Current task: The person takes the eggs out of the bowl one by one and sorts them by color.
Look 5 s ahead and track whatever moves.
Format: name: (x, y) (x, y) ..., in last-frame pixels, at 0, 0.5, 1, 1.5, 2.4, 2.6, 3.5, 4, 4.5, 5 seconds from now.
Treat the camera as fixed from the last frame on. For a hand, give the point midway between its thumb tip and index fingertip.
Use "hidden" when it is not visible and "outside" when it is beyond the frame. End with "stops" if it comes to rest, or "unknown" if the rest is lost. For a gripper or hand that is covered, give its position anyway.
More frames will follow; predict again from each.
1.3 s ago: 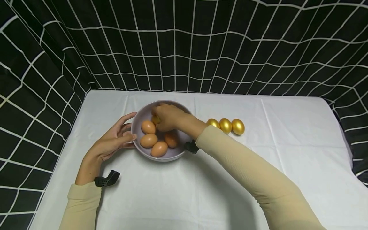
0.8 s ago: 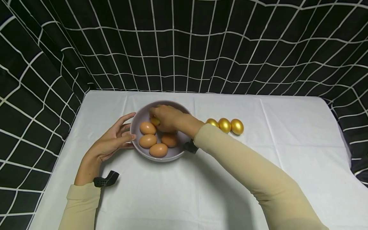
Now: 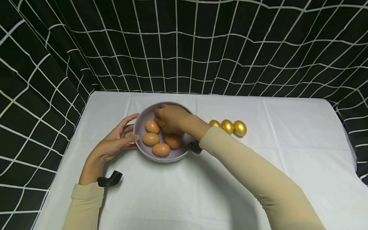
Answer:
golden egg: (161, 122) (172, 117) (195, 115) (225, 118) (251, 121) (253, 122) (254, 128) stops
right hand: (171, 123) (180, 119) (200, 115) (228, 118) (251, 119) (253, 121) (254, 126) (253, 124) (252, 118) (218, 113)

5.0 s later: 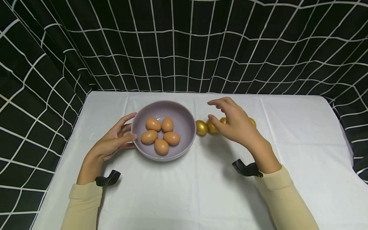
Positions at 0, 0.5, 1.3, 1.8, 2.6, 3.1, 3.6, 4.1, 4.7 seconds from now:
brown egg: (171, 138) (171, 138) (168, 139) (169, 137) (200, 129) (208, 142) (208, 146) stops
right hand: (215, 111) (186, 123) (175, 140) (175, 137) (206, 127) (212, 138) (212, 142) (210, 141) (201, 131)

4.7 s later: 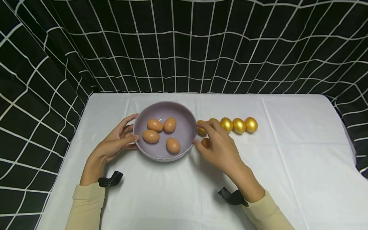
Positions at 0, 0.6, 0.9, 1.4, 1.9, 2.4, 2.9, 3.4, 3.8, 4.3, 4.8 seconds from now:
brown egg: (173, 146) (173, 146) (166, 145) (160, 141) (160, 139) (168, 128) (199, 124) (216, 133) (220, 138) (221, 142) (220, 143)
right hand: (202, 132) (180, 134) (176, 139) (172, 142) (170, 139) (179, 127) (206, 123) (221, 130) (223, 134) (225, 138) (224, 140)

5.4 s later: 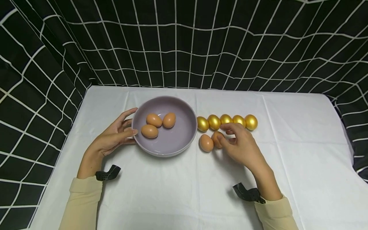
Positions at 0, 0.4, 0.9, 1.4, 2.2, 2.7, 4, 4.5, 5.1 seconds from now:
brown egg: (169, 120) (169, 120) (169, 120) (169, 120) (167, 121) (167, 122) (180, 115) (203, 118) (227, 128)
right hand: (224, 130) (210, 121) (192, 119) (179, 118) (175, 124) (173, 122) (188, 116) (210, 117) (231, 125)

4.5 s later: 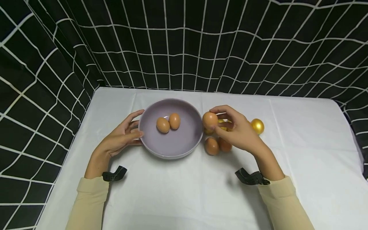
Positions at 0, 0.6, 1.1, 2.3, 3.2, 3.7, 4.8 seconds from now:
brown egg: (210, 121) (234, 131) (239, 140) (237, 144) stops
brown egg: (174, 121) (174, 121) (174, 121) (174, 121) (174, 121) (174, 121) (162, 118)
right hand: (216, 120) (238, 129) (241, 136) (237, 129) (198, 116) (182, 121) (172, 121)

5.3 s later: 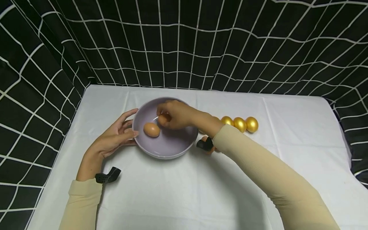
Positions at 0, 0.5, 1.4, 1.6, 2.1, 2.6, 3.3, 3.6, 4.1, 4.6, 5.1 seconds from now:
brown egg: (164, 119) (174, 117) (217, 123) (226, 124) (245, 128) (248, 135) stops
right hand: (172, 119) (181, 117) (222, 121) (230, 122) (244, 127) (248, 132) (246, 136) (245, 137) (247, 132) (220, 116) (182, 111)

